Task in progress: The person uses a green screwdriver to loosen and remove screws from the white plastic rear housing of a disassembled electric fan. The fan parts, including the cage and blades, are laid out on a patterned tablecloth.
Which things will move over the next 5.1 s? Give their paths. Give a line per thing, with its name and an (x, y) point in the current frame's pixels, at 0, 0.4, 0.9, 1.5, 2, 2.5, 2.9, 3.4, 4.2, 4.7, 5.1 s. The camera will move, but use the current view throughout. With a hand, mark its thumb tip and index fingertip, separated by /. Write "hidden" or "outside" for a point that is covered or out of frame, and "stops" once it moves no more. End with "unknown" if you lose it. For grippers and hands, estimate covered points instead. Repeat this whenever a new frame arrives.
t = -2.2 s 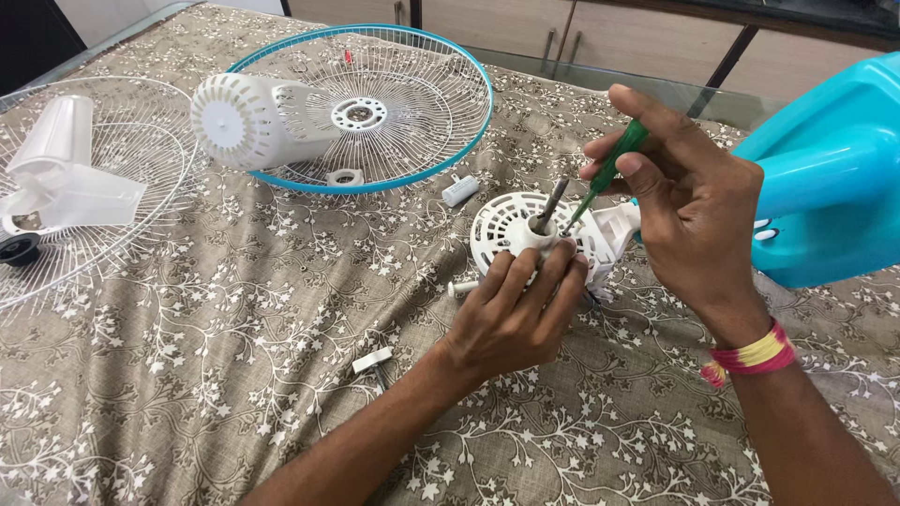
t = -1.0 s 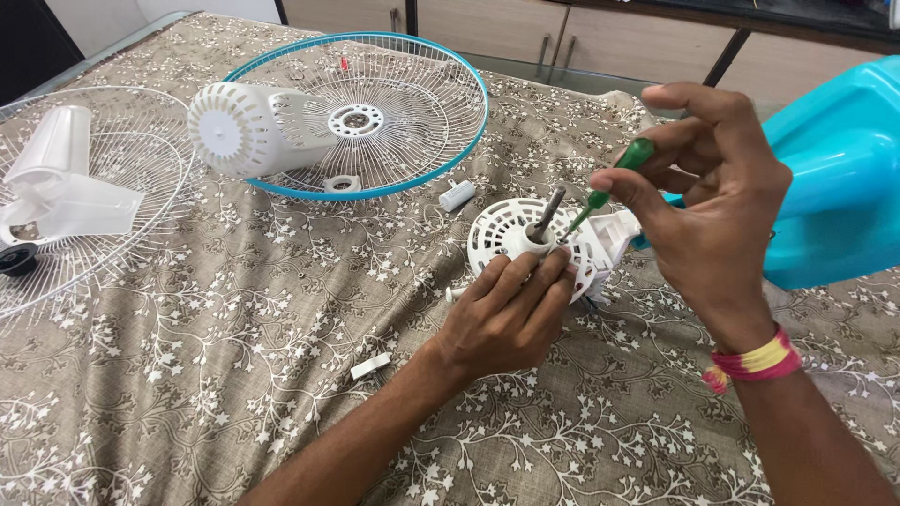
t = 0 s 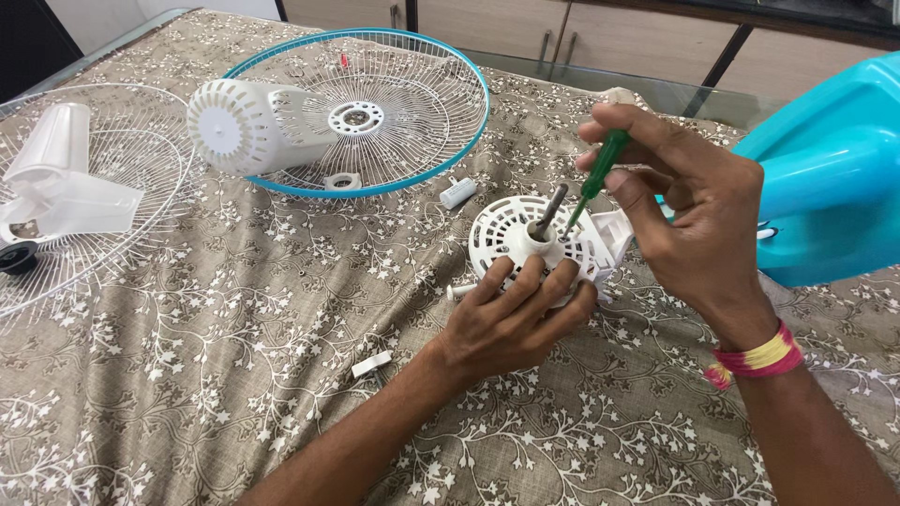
left hand: (573, 304)/(581, 284) (570, 304)/(579, 282) (577, 312)/(598, 291) (589, 307)/(581, 293) (591, 302)/(576, 287) (606, 320)/(600, 289) (605, 312)/(601, 277) (605, 308)/(587, 289) (612, 313)/(596, 280) (601, 301)/(591, 274) (605, 304)/(597, 273)
right hand: (610, 177)/(603, 107) (586, 183)/(601, 103) (618, 148)/(620, 107) (608, 153)/(609, 109) (606, 152)/(607, 105) (606, 153)/(601, 108) (602, 153)/(599, 108) (594, 156)/(591, 111) stops

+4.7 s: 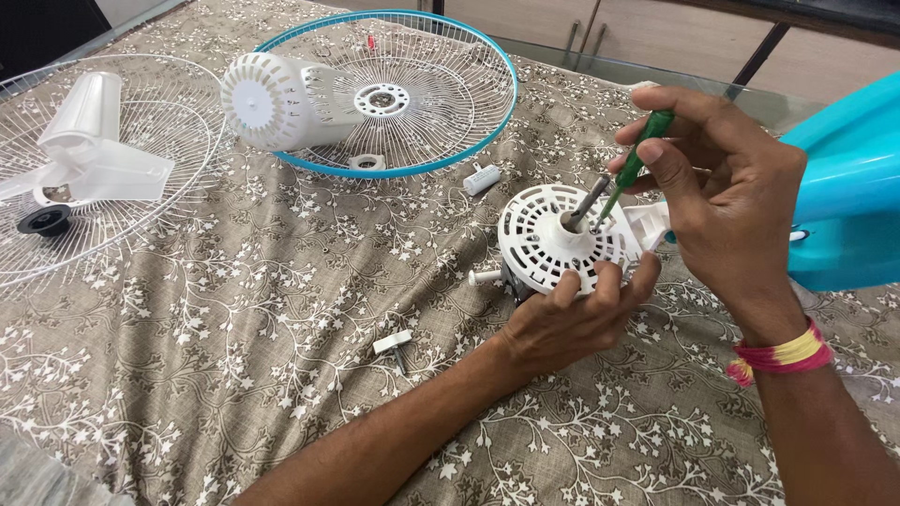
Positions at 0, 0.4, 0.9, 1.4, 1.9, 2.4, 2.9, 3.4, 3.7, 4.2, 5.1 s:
left hand: (626, 292)/(617, 264) (630, 294)/(623, 263) (634, 304)/(619, 266) (620, 300)/(613, 274) (630, 304)/(607, 300) (627, 305)/(607, 291) (632, 305)/(602, 302) (632, 303)/(604, 301) (628, 310)/(603, 305) (629, 312)/(602, 302) (629, 319)/(603, 309)

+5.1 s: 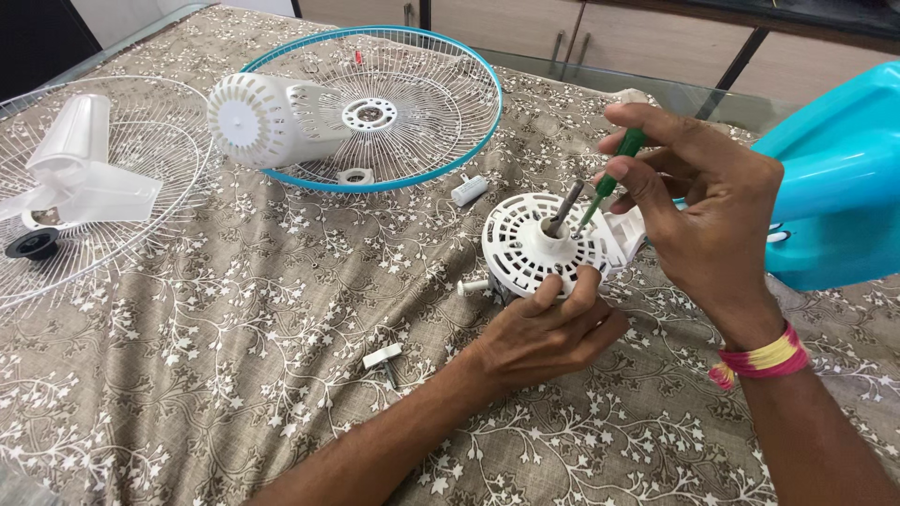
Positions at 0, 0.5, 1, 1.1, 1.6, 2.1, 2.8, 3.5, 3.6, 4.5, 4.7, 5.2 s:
left hand: (613, 324)/(587, 315) (605, 323)/(604, 300) (598, 327)/(588, 312) (598, 329)/(590, 315) (598, 326)/(582, 317) (598, 328)/(577, 318) (591, 322)/(579, 314) (613, 342)/(616, 318) (606, 349)/(621, 324) (573, 289)/(580, 261) (577, 281)/(580, 255) (581, 285)/(582, 266)
right hand: (608, 160)/(616, 108) (607, 167)/(609, 118) (619, 156)/(625, 100) (611, 156)/(630, 97) (610, 160)/(618, 97) (603, 165)/(603, 109) (607, 162)/(601, 112) (609, 165)/(606, 111) (605, 166)/(618, 114) (611, 159)/(628, 115) (635, 157)/(629, 115) (637, 148)/(624, 105)

